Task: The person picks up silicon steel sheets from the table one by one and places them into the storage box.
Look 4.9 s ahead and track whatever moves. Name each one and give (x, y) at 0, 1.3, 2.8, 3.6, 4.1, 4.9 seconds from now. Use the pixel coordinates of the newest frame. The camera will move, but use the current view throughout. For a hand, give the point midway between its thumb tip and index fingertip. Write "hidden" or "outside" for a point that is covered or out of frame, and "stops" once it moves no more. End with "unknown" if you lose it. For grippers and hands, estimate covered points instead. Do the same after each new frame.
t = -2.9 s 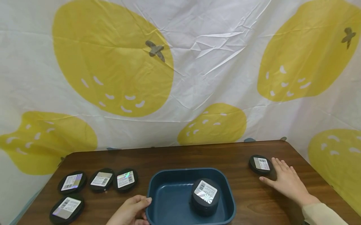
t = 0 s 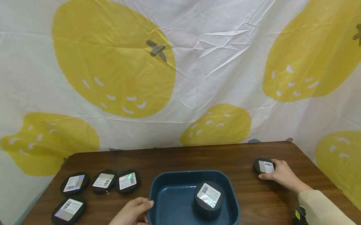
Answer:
round black labeled disc: (265, 167) (267, 169) (256, 172) (246, 175) (238, 178) (224, 182)
right hand: (257, 163) (258, 165) (247, 167) (237, 170) (229, 172) (217, 177)

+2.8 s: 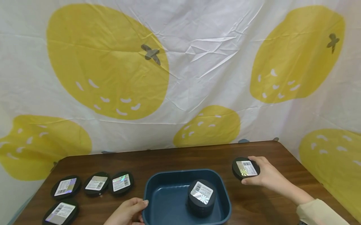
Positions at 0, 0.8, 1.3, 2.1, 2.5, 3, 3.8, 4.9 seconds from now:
round black labeled disc: (246, 169) (236, 172) (229, 175) (216, 179) (208, 184) (204, 187) stops
right hand: (237, 165) (228, 167) (221, 170) (209, 174) (201, 179) (198, 182) stops

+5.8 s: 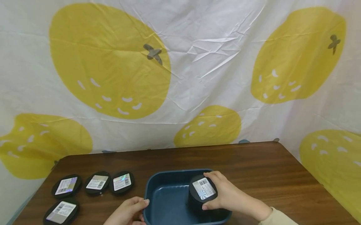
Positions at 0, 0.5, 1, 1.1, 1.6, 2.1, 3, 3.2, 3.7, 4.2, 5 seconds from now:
left hand: (150, 197) (149, 197) (150, 197) (150, 197) (150, 197) (150, 197) (146, 196) (145, 195) (130, 186) (124, 191) (103, 189)
right hand: (198, 184) (202, 181) (215, 182) (217, 184) (219, 188) stops

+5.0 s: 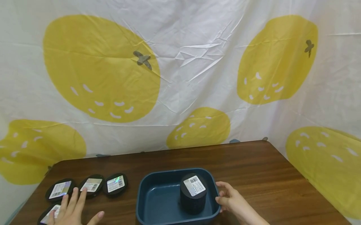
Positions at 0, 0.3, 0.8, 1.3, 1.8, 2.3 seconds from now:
left hand: (97, 191) (91, 192) (80, 193) (70, 197) (62, 198) (56, 201)

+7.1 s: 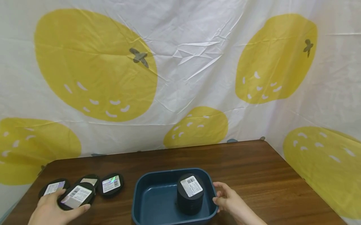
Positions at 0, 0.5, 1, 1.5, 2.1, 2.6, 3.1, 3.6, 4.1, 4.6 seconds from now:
round black labeled disc: (77, 197) (89, 194) (103, 189) (119, 187) (140, 186) (149, 190) (156, 192) (159, 194) (161, 200) (162, 203)
left hand: (80, 192) (92, 188) (105, 184) (121, 182) (140, 181) (149, 184) (155, 187) (158, 190) (160, 196) (161, 199)

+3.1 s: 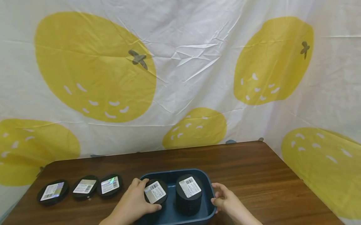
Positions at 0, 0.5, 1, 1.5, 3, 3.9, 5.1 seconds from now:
round black labeled disc: (155, 193) (158, 195) (160, 201) (161, 203) stops
left hand: (154, 188) (157, 191) (159, 196) (160, 200) (159, 202) (164, 187) (154, 186)

